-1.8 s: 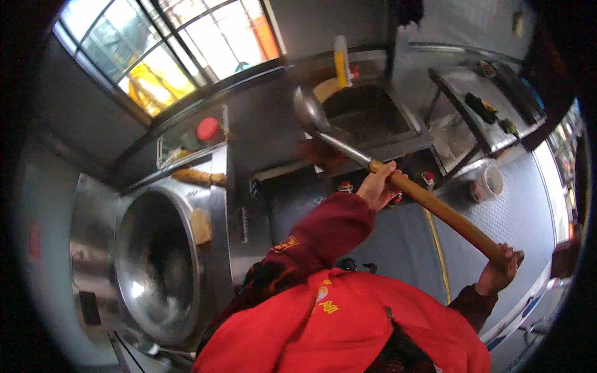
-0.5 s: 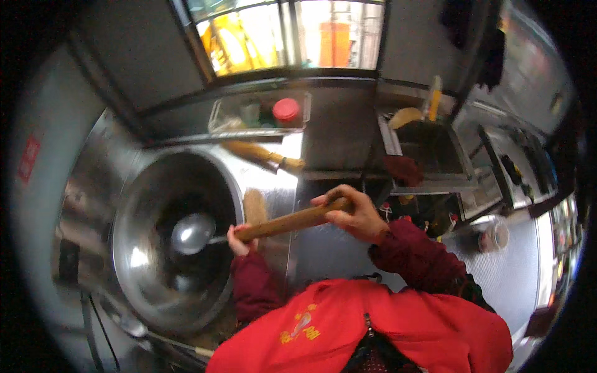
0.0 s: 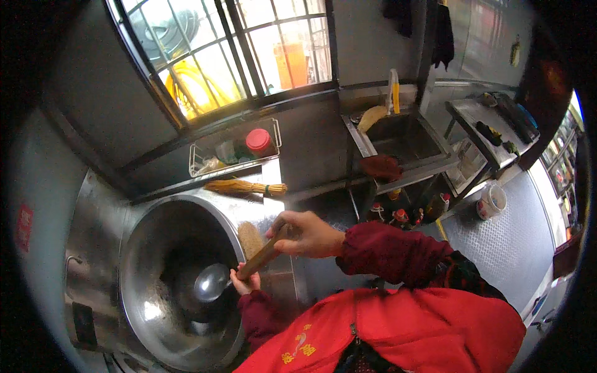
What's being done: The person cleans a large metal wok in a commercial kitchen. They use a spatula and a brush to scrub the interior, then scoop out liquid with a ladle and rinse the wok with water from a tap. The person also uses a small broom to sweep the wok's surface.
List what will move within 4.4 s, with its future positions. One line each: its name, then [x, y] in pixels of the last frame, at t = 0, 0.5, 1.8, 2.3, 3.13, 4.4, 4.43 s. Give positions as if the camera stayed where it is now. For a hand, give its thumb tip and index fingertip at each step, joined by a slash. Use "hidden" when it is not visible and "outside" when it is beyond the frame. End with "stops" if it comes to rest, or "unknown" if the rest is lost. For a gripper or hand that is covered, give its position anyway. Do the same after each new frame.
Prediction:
large steel ladle with wooden handle: [247, 269] [228, 278] hidden hidden hidden hidden hidden
left hand: [230, 269]/[236, 267] [217, 275]/[222, 272] [446, 209]/[445, 212] [504, 196]/[503, 198] [533, 181]/[531, 182] [569, 202]/[567, 203] [570, 205]/[568, 206]
right hand: [277, 248]/[273, 235] [366, 260]/[362, 245] [506, 309]/[504, 311] [509, 309]/[505, 310] [548, 266]/[546, 267] unknown

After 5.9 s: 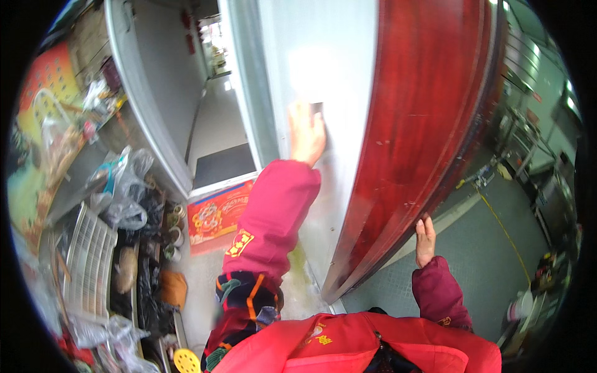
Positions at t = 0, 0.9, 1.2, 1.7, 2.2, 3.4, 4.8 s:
left hand: [317, 116]/[308, 97] [391, 219]/[386, 216] [376, 264]/[372, 267] [410, 235]/[408, 238] [482, 215]/[478, 216] [518, 202]/[516, 203] [554, 196]/[553, 198]
right hand: [419, 221]/[421, 208] [468, 268]/[469, 263] [496, 267]/[496, 265] [516, 277]/[516, 280] [529, 289]/[525, 295] [550, 253]/[547, 259] [568, 223]/[567, 225]

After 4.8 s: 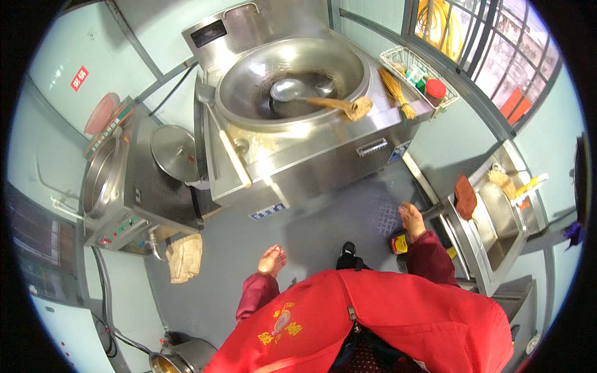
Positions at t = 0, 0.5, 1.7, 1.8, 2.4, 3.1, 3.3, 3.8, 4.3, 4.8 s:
large steel ladle with wooden handle: [317, 101] [316, 88] [300, 74] [299, 77] [318, 70] [353, 53] [384, 60] [474, 142] [492, 239] [487, 191]
left hand: [277, 247]/[280, 244] [299, 146]/[303, 146] [300, 103]/[300, 106] [297, 106]/[298, 110] [318, 96]/[319, 99] [349, 88]/[351, 91] [369, 91]/[372, 95] [454, 154]/[456, 160] [485, 240]/[481, 246] [473, 198]/[473, 203]
right hand: [400, 210]/[402, 204] [350, 133]/[362, 119] [370, 88]/[372, 98] [372, 91]/[373, 100] [352, 95]/[358, 86] [418, 105]/[432, 110] [457, 144]/[466, 150] [478, 334]/[489, 329] outside [447, 363]/[454, 357]

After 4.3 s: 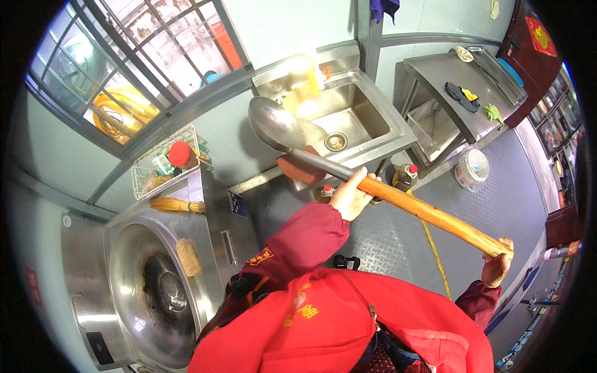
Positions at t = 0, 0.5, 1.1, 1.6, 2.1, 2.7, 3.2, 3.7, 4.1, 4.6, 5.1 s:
large steel ladle with wooden handle: [368, 185] [316, 187] [173, 272] [178, 307] [172, 284] [155, 263] [191, 226] [323, 183] [381, 184] [307, 193] [184, 267]
left hand: [362, 170]/[366, 172] [309, 176]/[314, 176] [172, 264]/[177, 264] [183, 304]/[185, 305] [179, 278]/[180, 278] [158, 253]/[162, 253] [184, 216]/[190, 217] [314, 167]/[320, 169] [375, 168]/[370, 171] [289, 190]/[290, 190] [176, 263]/[178, 262]
right hand: [507, 257]/[501, 239] [482, 244]/[477, 220] [247, 221]/[248, 201] [185, 260]/[191, 257] [177, 252]/[179, 245] [179, 248]/[190, 223] [354, 217]/[357, 166] [500, 258]/[500, 225] [499, 255]/[490, 245] [465, 195]/[450, 189] [287, 196]/[285, 186]

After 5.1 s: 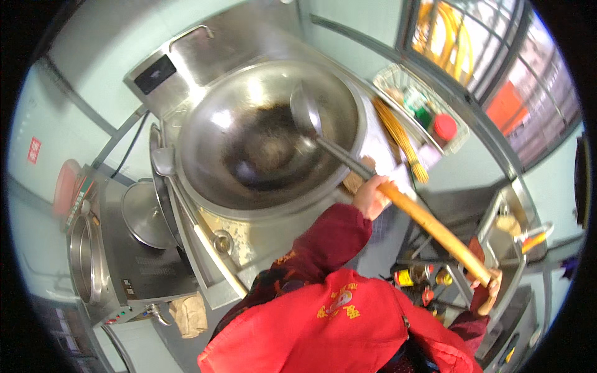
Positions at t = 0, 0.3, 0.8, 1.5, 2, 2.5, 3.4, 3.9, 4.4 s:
large steel ladle with wooden handle: [385, 188] [305, 153] [208, 98] [205, 84] [228, 83] [247, 86] [268, 178] [275, 187] [284, 178]
curved steel swivel faucet: [188, 33] [188, 33] [188, 33] [190, 31] [195, 28] [200, 28] [210, 35] stops
left hand: [384, 177]/[385, 178] [303, 141]/[305, 145] [203, 88]/[205, 92] [203, 76]/[203, 79] [228, 74]/[229, 78] [247, 74]/[249, 78] [262, 171]/[262, 176] [271, 180]/[271, 183] [278, 163]/[280, 168]
right hand: [497, 284]/[490, 271] [419, 237]/[420, 227] [289, 146]/[288, 132] [279, 131]/[279, 116] [330, 146]/[324, 131] [354, 165]/[347, 147] [377, 220]/[368, 201] [388, 234]/[378, 213] [394, 237]/[390, 217]

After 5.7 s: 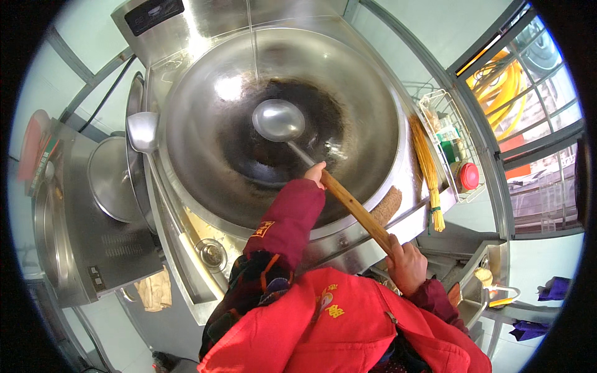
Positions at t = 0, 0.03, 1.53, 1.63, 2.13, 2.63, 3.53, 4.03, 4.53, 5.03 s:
large steel ladle with wooden handle: [327, 180] [327, 180] [323, 192] [317, 188] [338, 190] [343, 187] [333, 169] [337, 191] [334, 199] [360, 185]
left hand: [323, 162]/[325, 167] [323, 162]/[325, 167] [328, 185]/[327, 185] [319, 180]/[318, 180] [339, 183]/[337, 182] [343, 181]/[341, 181] [350, 174]/[350, 173] [368, 224]/[368, 213] [366, 230]/[369, 222] [393, 209]/[393, 203]
right hand: [392, 260]/[394, 237] [391, 260]/[394, 237] [393, 267]/[394, 239] [381, 263]/[382, 235] [396, 269]/[397, 240] [401, 268]/[403, 240] [411, 263]/[418, 252] [415, 264]/[420, 261] [410, 271]/[417, 267] [417, 265]/[423, 260]

